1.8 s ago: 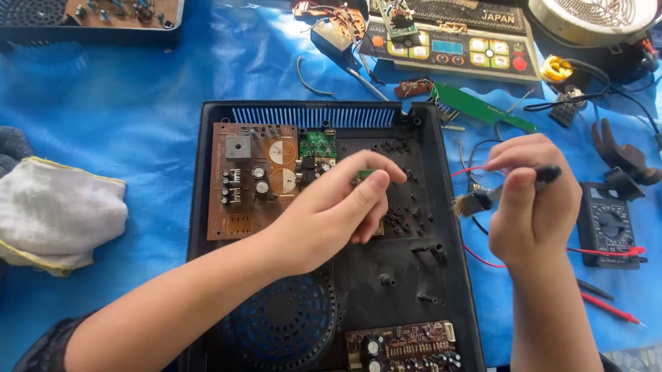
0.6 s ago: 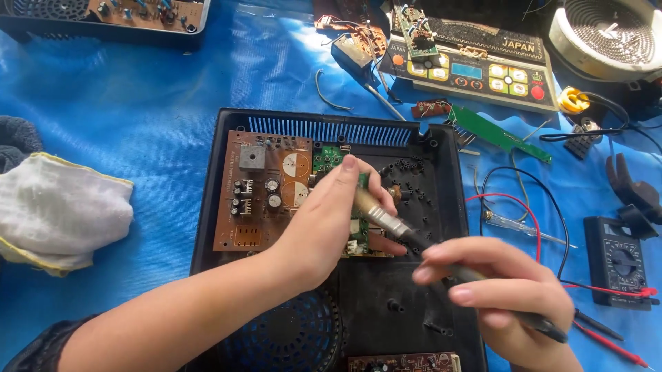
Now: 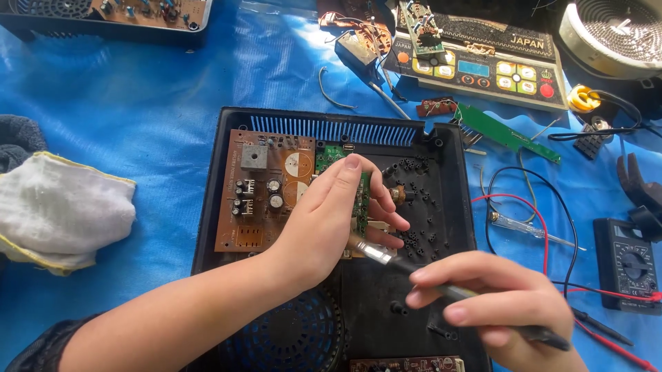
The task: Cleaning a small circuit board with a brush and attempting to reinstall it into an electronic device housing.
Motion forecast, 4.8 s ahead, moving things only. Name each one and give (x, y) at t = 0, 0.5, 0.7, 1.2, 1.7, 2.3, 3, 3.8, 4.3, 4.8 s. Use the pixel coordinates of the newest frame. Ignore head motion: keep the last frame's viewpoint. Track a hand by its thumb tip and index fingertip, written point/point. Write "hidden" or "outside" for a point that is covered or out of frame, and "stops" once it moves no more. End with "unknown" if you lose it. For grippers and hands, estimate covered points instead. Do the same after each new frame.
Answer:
paintbrush with black and grey handle: (434, 283) (439, 282) (435, 270) (431, 287) (436, 291) (463, 259) (441, 280) (435, 291) (452, 310) (559, 315)
small green circuit board with ports: (362, 205) (359, 203) (356, 203) (356, 204) (358, 211) (359, 220) (360, 214) (373, 231) (365, 221) (342, 164)
left hand: (357, 158)/(380, 191) (353, 159)/(379, 189) (348, 158)/(375, 190) (353, 162)/(371, 191) (358, 164)/(379, 191) (361, 168)/(383, 195) (354, 162)/(376, 194) (384, 181)/(401, 219) (368, 171)/(389, 206) (356, 157)/(391, 163)
right hand: (494, 329)/(451, 317) (502, 331)/(458, 312) (483, 319)/(444, 305) (486, 333)/(446, 326) (502, 337)/(462, 326) (541, 319)/(500, 298) (448, 366)/(432, 336) (442, 359)/(427, 307) outside/(492, 365) (543, 338)/(518, 288)

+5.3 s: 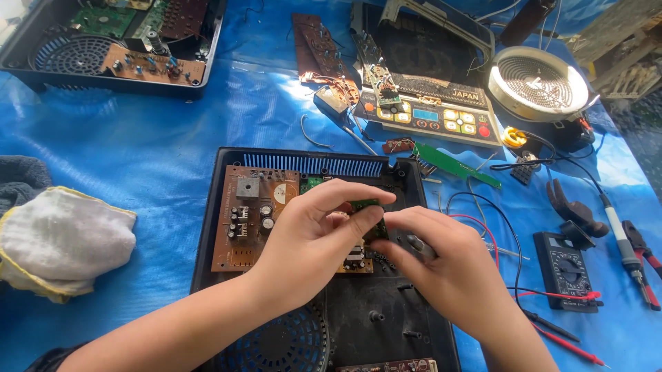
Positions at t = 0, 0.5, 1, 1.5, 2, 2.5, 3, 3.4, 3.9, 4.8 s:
paintbrush with black and grey handle: (419, 245) (431, 282) (399, 293) (393, 284) (397, 286) (439, 154) (486, 132) (482, 162) (477, 218) (412, 260)
small green circuit board with ports: (370, 222) (365, 285) (365, 287) (366, 285) stops
finned aluminium heat sink: (426, 168) (426, 168) (426, 168) (426, 168) (426, 168) (426, 168) (426, 168) (435, 165) (431, 207) (350, 247)
small brown circuit board: (398, 146) (398, 146) (398, 146) (398, 146) (398, 146) (398, 146) (423, 136) (420, 148) stops
left hand: (377, 210)/(395, 201) (336, 272)/(337, 291) (320, 320)/(344, 285) (314, 321)/(334, 299) (316, 318)/(334, 301) (310, 319)/(328, 307) (310, 333)/(327, 307) (314, 328)/(334, 303) (410, 266)/(380, 203) (337, 194)/(365, 228)
right hand: (376, 249)/(375, 226) (384, 291)/(381, 280) (397, 301)/(372, 281) (377, 280)/(394, 282) (384, 285)/(394, 282) (419, 148)/(421, 148) (438, 134)/(445, 138) (423, 172)/(435, 160) (443, 201)/(433, 203) (463, 303)/(415, 301)

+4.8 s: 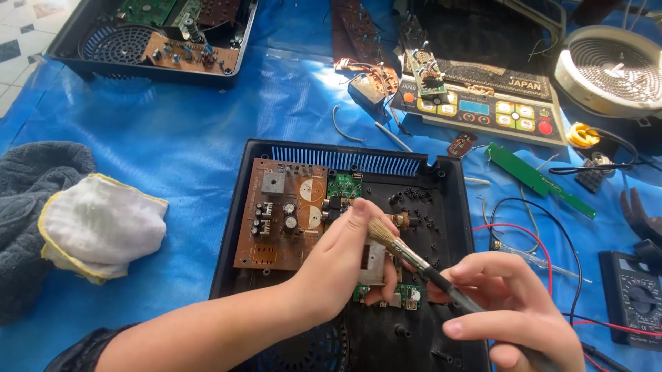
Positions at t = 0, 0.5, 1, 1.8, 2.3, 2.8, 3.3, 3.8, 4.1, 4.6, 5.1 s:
paintbrush with black and grey handle: (445, 284) (454, 310) (454, 326) (466, 288) (455, 292) (452, 280) (448, 291) (470, 275) (452, 280) (447, 314) hidden
finned aluminium heat sink: (372, 262) (371, 260) (370, 264) (381, 253) (369, 240) (372, 245) (390, 233) (400, 234) (379, 243) (356, 260) (359, 264)
left hand: (363, 200)/(393, 238) (357, 200)/(383, 240) (364, 211)/(387, 247) (367, 215)/(386, 238) (352, 201)/(374, 220) (367, 202)/(377, 220) (387, 215)/(384, 209) (378, 199)/(406, 190) (370, 196)/(397, 218) (325, 192)/(373, 222) (321, 203)/(371, 231)
right hand: (506, 348)/(445, 330) (511, 353)/(463, 340) (515, 347)/(474, 349) (542, 304)/(492, 309) (522, 301)/(472, 304) (522, 295)/(474, 301) (532, 290)/(487, 304) (553, 295)/(496, 294) (535, 293)/(480, 298) (521, 352)/(476, 355) unknown

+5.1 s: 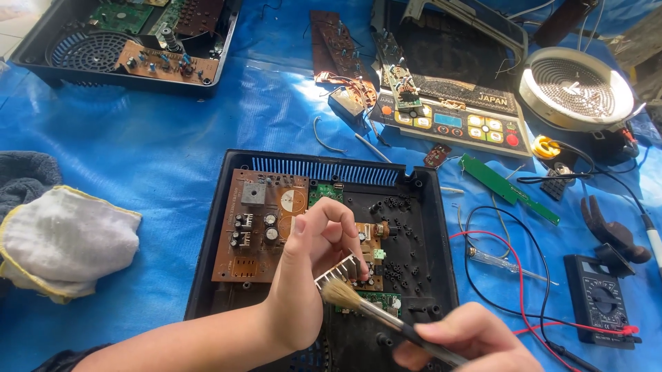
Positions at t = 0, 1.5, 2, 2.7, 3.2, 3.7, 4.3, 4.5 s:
paintbrush with black and grey handle: hidden (406, 344) (417, 342) (416, 337) (431, 330) (433, 317) (425, 319) (444, 314)
left hand: (300, 214)/(350, 241) (303, 211)/(363, 239) (306, 216)/(365, 233) (305, 219)/(367, 235) (301, 213)/(360, 233) (300, 211)/(358, 232) (305, 210)/(355, 234) (307, 212)/(354, 239)

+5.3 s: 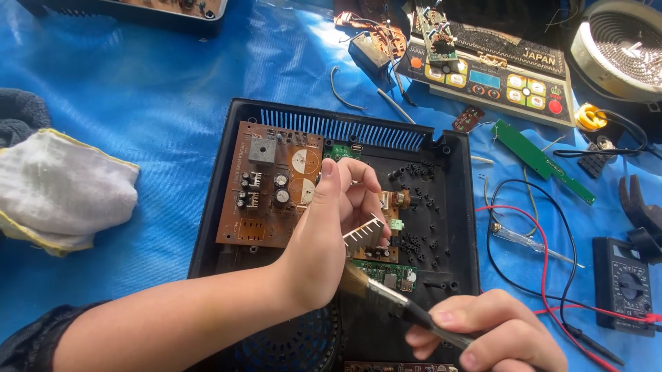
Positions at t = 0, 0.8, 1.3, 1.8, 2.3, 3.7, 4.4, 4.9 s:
paintbrush with black and grey handle: (434, 324) (439, 332) (449, 332) (444, 317) (471, 307) (448, 326) (455, 321) (466, 319)
right hand: (493, 362)/(467, 367) outside outside/(486, 351) (491, 355)/outside outside/(482, 360) (537, 355)/(473, 358) outside/(484, 370) outside/(485, 368)

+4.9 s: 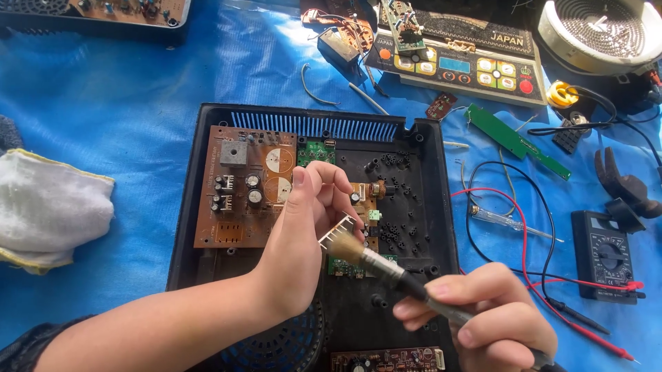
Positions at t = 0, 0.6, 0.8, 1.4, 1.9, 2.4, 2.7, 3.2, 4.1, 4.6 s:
paintbrush with black and grey handle: (432, 302) (416, 317) (428, 304) (419, 317) (423, 304) (443, 303) (455, 292) (431, 289) (428, 281) (441, 294)
finned aluminium heat sink: (337, 231) (335, 229) (339, 230) (336, 230) (337, 229) (340, 232) (343, 244) (345, 229) (336, 243) (333, 243)
left hand: (298, 170)/(348, 195) (296, 170)/(350, 195) (297, 172)/(354, 195) (290, 177)/(353, 195) (292, 173)/(352, 193) (308, 180)/(356, 196) (307, 188)/(357, 200) (286, 162)/(347, 207) (274, 175)/(346, 216) (270, 171)/(346, 208)
right hand: (503, 349)/(454, 347) (489, 357)/(442, 354) (511, 355)/(457, 350) (499, 355)/(449, 349) (504, 352)/(457, 343) (525, 340)/(471, 330) (549, 310)/(495, 313) (510, 313)/(465, 308) (513, 302)/(464, 301) (530, 336)/(470, 321)

